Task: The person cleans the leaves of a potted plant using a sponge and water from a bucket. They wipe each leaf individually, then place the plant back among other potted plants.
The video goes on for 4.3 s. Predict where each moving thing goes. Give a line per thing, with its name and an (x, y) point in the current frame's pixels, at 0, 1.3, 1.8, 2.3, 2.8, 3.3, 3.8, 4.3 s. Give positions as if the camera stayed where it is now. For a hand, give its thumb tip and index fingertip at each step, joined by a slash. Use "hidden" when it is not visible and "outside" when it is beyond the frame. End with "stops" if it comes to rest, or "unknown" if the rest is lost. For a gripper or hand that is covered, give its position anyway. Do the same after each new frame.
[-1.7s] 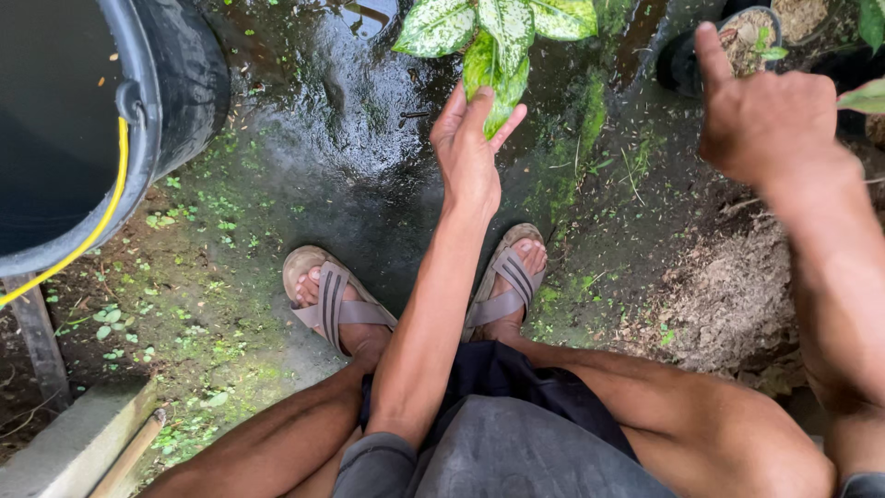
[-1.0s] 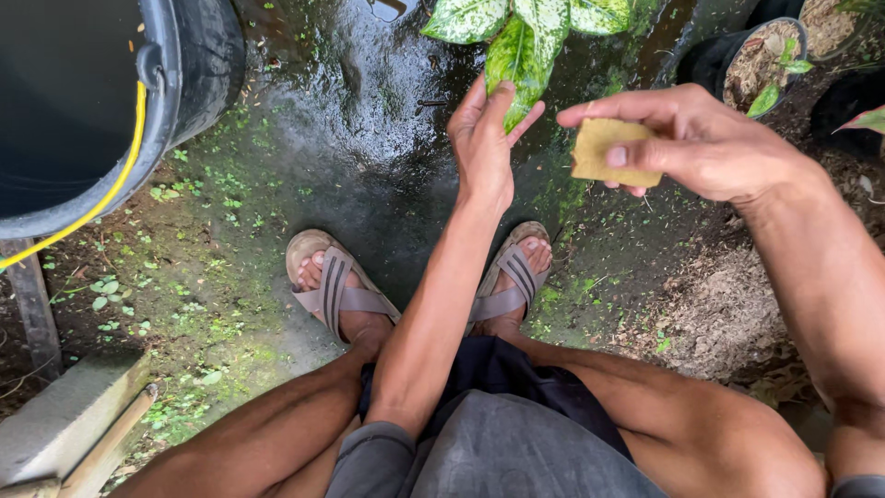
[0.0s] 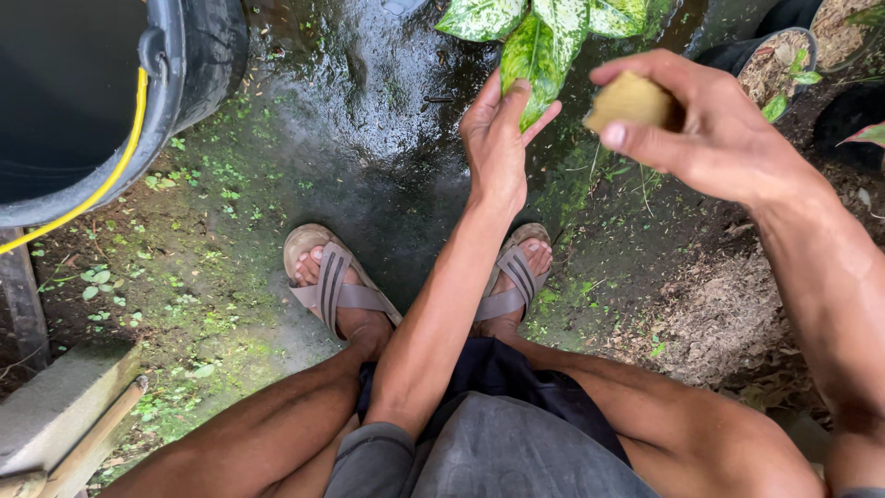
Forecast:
yellow sponge: (631, 107) (539, 91) (553, 103) (542, 167) (677, 41) (695, 33) (704, 27) (560, 9)
left hand: (523, 86)/(526, 55) (494, 64)/(525, 57) (497, 62)/(536, 54) (500, 61)/(538, 54) (519, 114)/(510, 92) (483, 116)/(466, 84) (493, 16)/(507, 15) (537, 62)/outside
right hand: (615, 139)/(602, 85) (567, 117)/(555, 103) (575, 129)/(557, 110) (583, 170)/(563, 155) (716, 66)/(704, 39) (727, 61)/(734, 54) (725, 38)/(736, 39) (614, 25)/(599, 18)

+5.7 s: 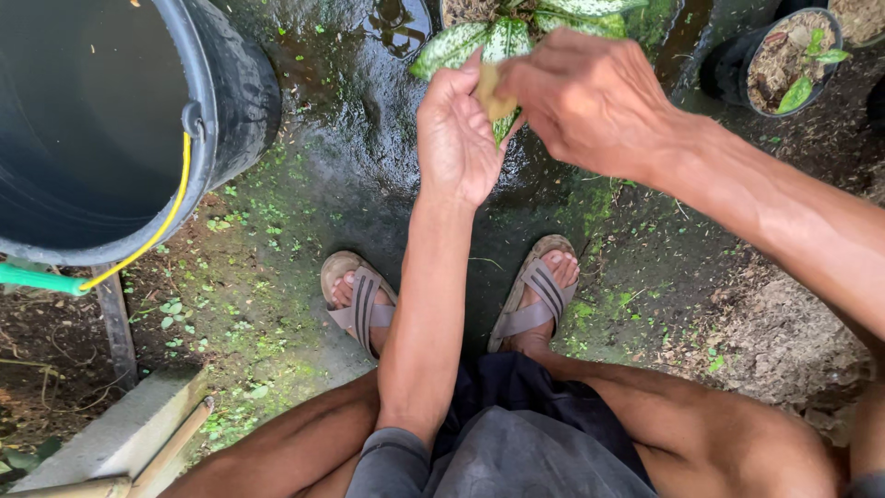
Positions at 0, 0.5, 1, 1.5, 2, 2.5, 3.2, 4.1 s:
yellow sponge: (494, 90) (513, 51) (650, 42) (549, 67) (534, 42) (566, 48) (693, 33) hidden
left hand: (467, 67)/(486, 32) (456, 44)/(506, 26) (557, 85)/(504, 4) (523, 50)/outside (518, 15)/outside (576, 36)/outside (546, 44)/outside (443, 96)/(444, 33)
right hand: (537, 85)/(515, 84) (545, 64)/(536, 51) (675, 45)/(666, 30) (568, 55)/(567, 42) (547, 34)/(540, 24) (566, 39)/(549, 32) (704, 35)/(682, 27) unknown

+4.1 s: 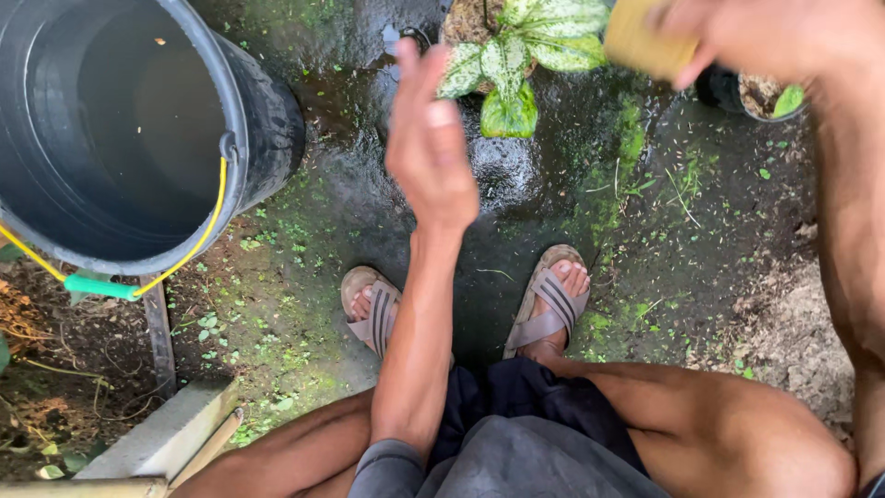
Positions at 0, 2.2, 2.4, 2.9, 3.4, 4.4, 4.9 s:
yellow sponge: hidden (553, 110) (530, 106) (560, 37) outside (584, 132) (531, 93)
potted plant with speckled leaves: (506, 41) (506, 41) (506, 41) (506, 41) (504, 37) (463, 42) (463, 42)
left hand: (436, 114)/(439, 63) (517, 119)/(509, 69) (520, 122)/(516, 64) (344, 167)/(351, 99) (411, 118)/(441, 87) (408, 125)/(432, 113) (474, 101)/(477, 80)

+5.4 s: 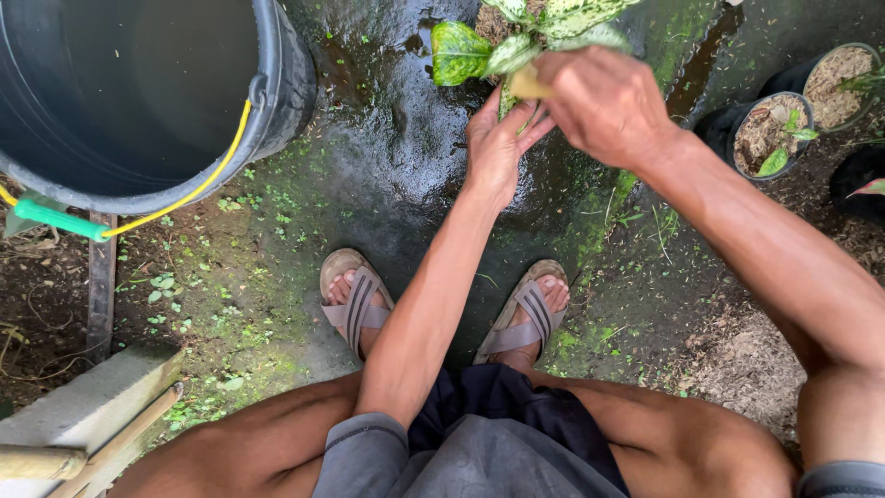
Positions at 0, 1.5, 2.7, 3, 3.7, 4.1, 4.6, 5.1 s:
yellow sponge: (528, 83) (506, 162) (520, 109) (516, 119) (563, 161) (598, 175) (566, 126) (538, 58)
left hand: (530, 103)/(528, 75) (453, 96)/(503, 81) (524, 123)/(519, 85) (502, 109)/(522, 82) (473, 111)/(482, 83) (535, 145)/(523, 108) (531, 72)/(535, 53) (498, 63)/(516, 33)
right hand: (540, 87)/(544, 73) (550, 173)/(520, 159) (562, 113)/(538, 91) (562, 113)/(537, 96) (605, 168)/(578, 154) (631, 179)/(605, 164) (591, 128)/(576, 98) (559, 86)/(549, 62)

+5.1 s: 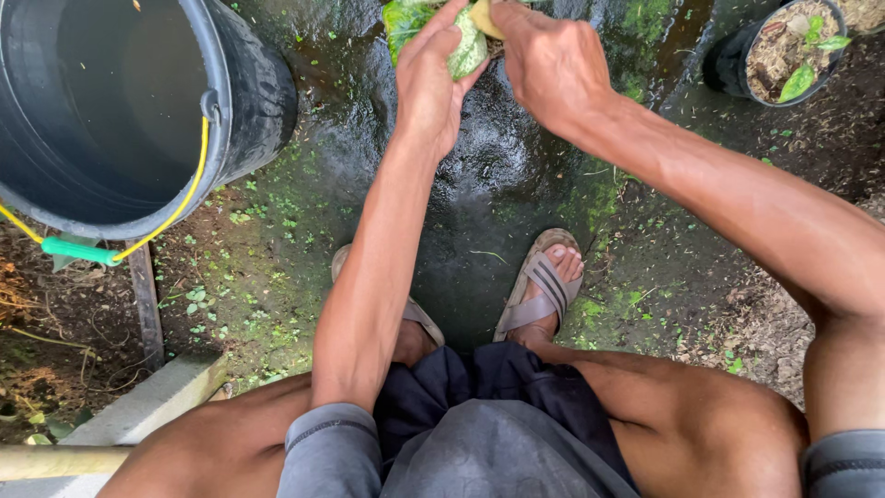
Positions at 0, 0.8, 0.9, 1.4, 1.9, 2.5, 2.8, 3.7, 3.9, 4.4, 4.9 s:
yellow sponge: (485, 17) (471, 77) (476, 94) (642, 39) (654, 0) (660, 3) (654, 9) outside outside (618, 9) (481, 21)
left hand: (452, 31)/outside (463, 40)/(469, 40) (465, 44)/(471, 48) (487, 57)/(476, 26) (498, 88)/(474, 38) (462, 52)/(469, 22) (461, 46)/(478, 15) (472, 77)/(470, 67) (481, 80)/(470, 72) (493, 36)/(476, 44) (484, 41)/(490, 16)
right hand: (514, 42)/(498, 18) (504, 109)/(477, 93) (510, 110)/(479, 96) (672, 43)/(648, 24) (692, 5)/outside (689, 7)/outside (681, 8)/outside outside outside (643, 13)/outside (511, 39)/(493, 2)

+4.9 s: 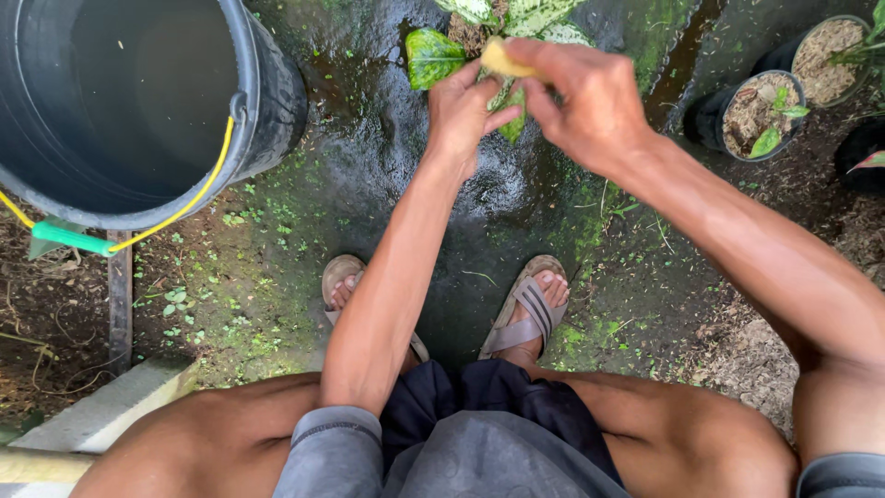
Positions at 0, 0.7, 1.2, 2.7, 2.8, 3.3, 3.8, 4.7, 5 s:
yellow sponge: (505, 59) (496, 80) (512, 132) (521, 94) (522, 102) (566, 117) (627, 108) (519, 55) (504, 73)
left hand: (498, 76)/(504, 56) (461, 58)/(506, 58) (481, 54)/(477, 73) (499, 30)/(523, 77) (500, 33)/(526, 83) (513, 55)/(495, 39) (522, 95)/(494, 54) (479, 53)/(489, 44) (476, 44)/(507, 56)
right hand: (530, 78)/(518, 44) (534, 85)/(512, 82) (550, 134)/(523, 122) (528, 79)/(523, 55) (528, 89)/(521, 65) (595, 112)/(579, 90) (659, 94)/(647, 74) (529, 59)/(528, 47) (516, 94)/(515, 83)

